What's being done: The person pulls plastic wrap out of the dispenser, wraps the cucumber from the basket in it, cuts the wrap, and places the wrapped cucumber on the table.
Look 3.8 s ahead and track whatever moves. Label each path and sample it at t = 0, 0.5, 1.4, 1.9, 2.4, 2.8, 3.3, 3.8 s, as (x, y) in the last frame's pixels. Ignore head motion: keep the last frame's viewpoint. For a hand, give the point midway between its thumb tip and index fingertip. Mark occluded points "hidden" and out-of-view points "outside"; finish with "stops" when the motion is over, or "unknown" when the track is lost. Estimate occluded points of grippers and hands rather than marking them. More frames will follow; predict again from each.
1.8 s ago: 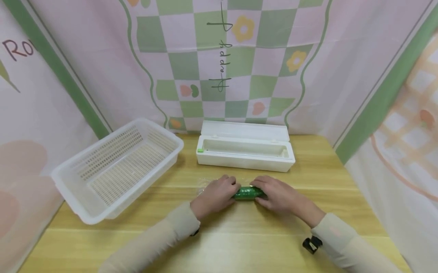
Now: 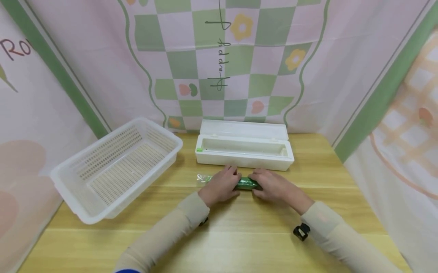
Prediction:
green cucumber in clear plastic wrap: (242, 184) (244, 183) (236, 174) (232, 175) (232, 173) (233, 174) (233, 175) (233, 179)
left hand: (249, 186) (249, 183) (237, 174) (233, 178) (233, 174) (236, 174) (236, 177) (237, 179)
right hand: (260, 185) (266, 184) (269, 177) (265, 177) (268, 167) (265, 178) (266, 186) (266, 187)

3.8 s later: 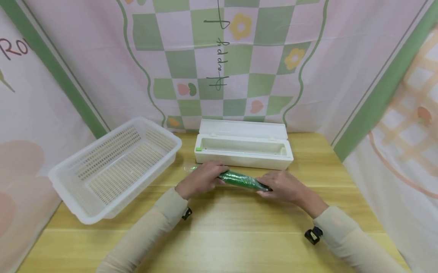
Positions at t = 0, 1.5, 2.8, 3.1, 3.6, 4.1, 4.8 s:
green cucumber in clear plastic wrap: (233, 178) (239, 176) (245, 177) (245, 176) (245, 177) (246, 177) (245, 181)
left hand: (236, 179) (245, 177) (227, 174) (226, 170) (222, 166) (225, 171) (225, 180)
right hand: (265, 186) (261, 178) (270, 180) (270, 179) (269, 180) stops

